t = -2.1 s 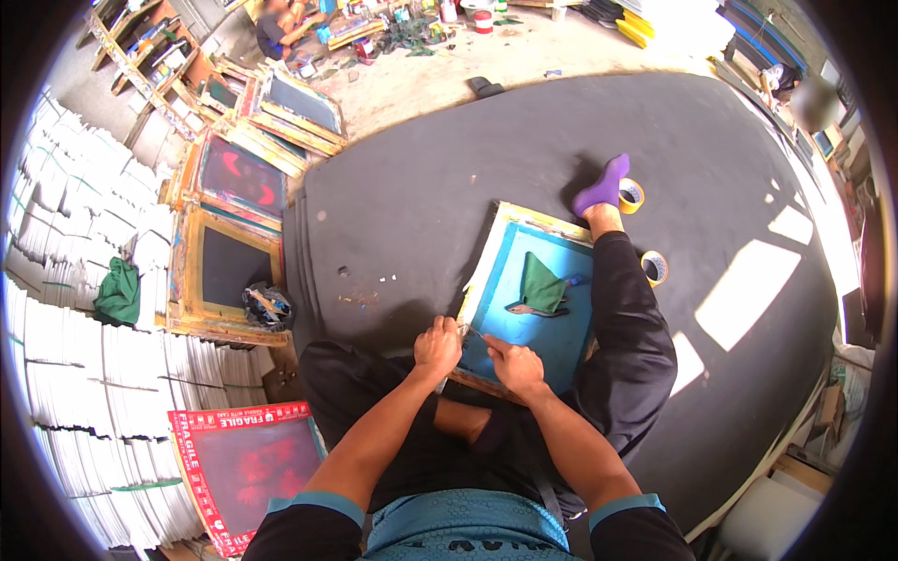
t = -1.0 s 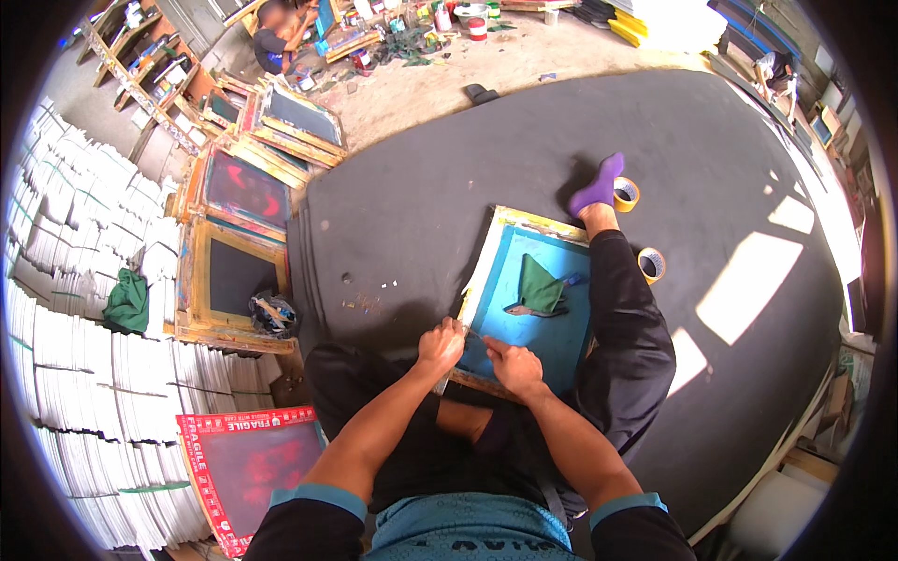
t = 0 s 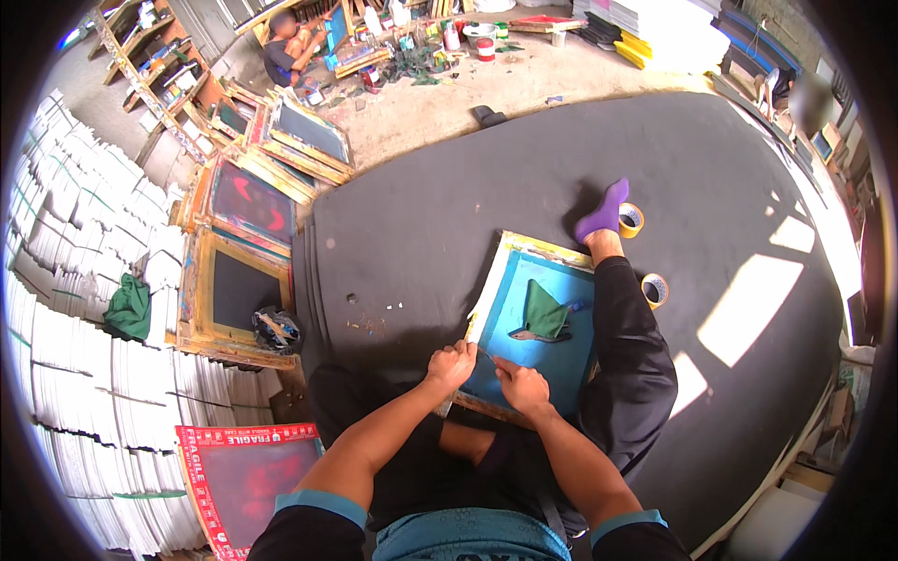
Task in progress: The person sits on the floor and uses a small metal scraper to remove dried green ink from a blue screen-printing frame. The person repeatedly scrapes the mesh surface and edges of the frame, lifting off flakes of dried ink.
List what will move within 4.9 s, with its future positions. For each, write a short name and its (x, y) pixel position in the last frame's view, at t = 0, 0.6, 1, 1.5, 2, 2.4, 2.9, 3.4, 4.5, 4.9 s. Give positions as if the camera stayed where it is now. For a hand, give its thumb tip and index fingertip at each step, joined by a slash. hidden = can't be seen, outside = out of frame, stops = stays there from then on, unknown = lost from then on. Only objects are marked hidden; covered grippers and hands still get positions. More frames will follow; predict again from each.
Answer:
right hand: (498, 372)/(497, 360) (503, 373)/(501, 359) (496, 378)/(494, 363) (491, 379)/(489, 365) (485, 378)/(483, 365) (490, 373)/(484, 357) (491, 373)/(482, 356) (485, 366)/(481, 354) (482, 352)/(478, 351) (490, 366)/(484, 356)

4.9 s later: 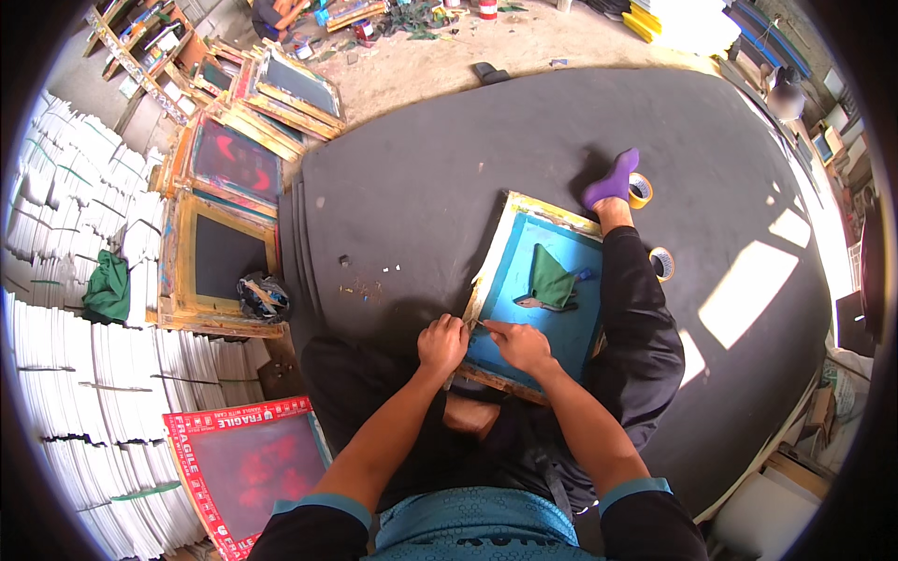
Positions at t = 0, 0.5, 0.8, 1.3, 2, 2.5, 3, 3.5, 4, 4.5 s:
left hand: (464, 326)/(457, 329) (463, 327)/(457, 327) (465, 328)/(458, 328) (464, 325)/(459, 327) (463, 326)/(457, 327) (465, 328)/(461, 325) (473, 335)/(469, 318) stops
right hand: (493, 335)/(487, 323) (497, 346)/(491, 331) (491, 352)/(489, 333) (490, 354)/(486, 331) (490, 342)/(486, 328) (497, 338)/(493, 323) (500, 336)/(496, 321) (499, 337)/(496, 319) (490, 337)/(494, 321) (500, 338)/(496, 320)

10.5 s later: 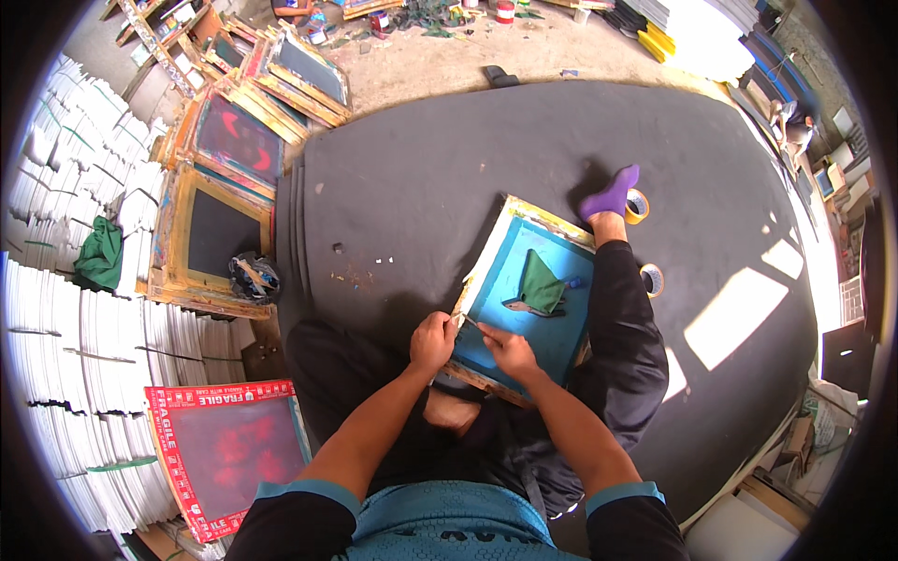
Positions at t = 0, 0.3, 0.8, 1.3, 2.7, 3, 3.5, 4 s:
small metal scraper: (471, 321) (472, 321) (476, 322) (483, 307) stops
right hand: (486, 340)/(483, 326) (487, 333)/(482, 323) (492, 333)/(489, 322) (495, 326)/(492, 312) stops

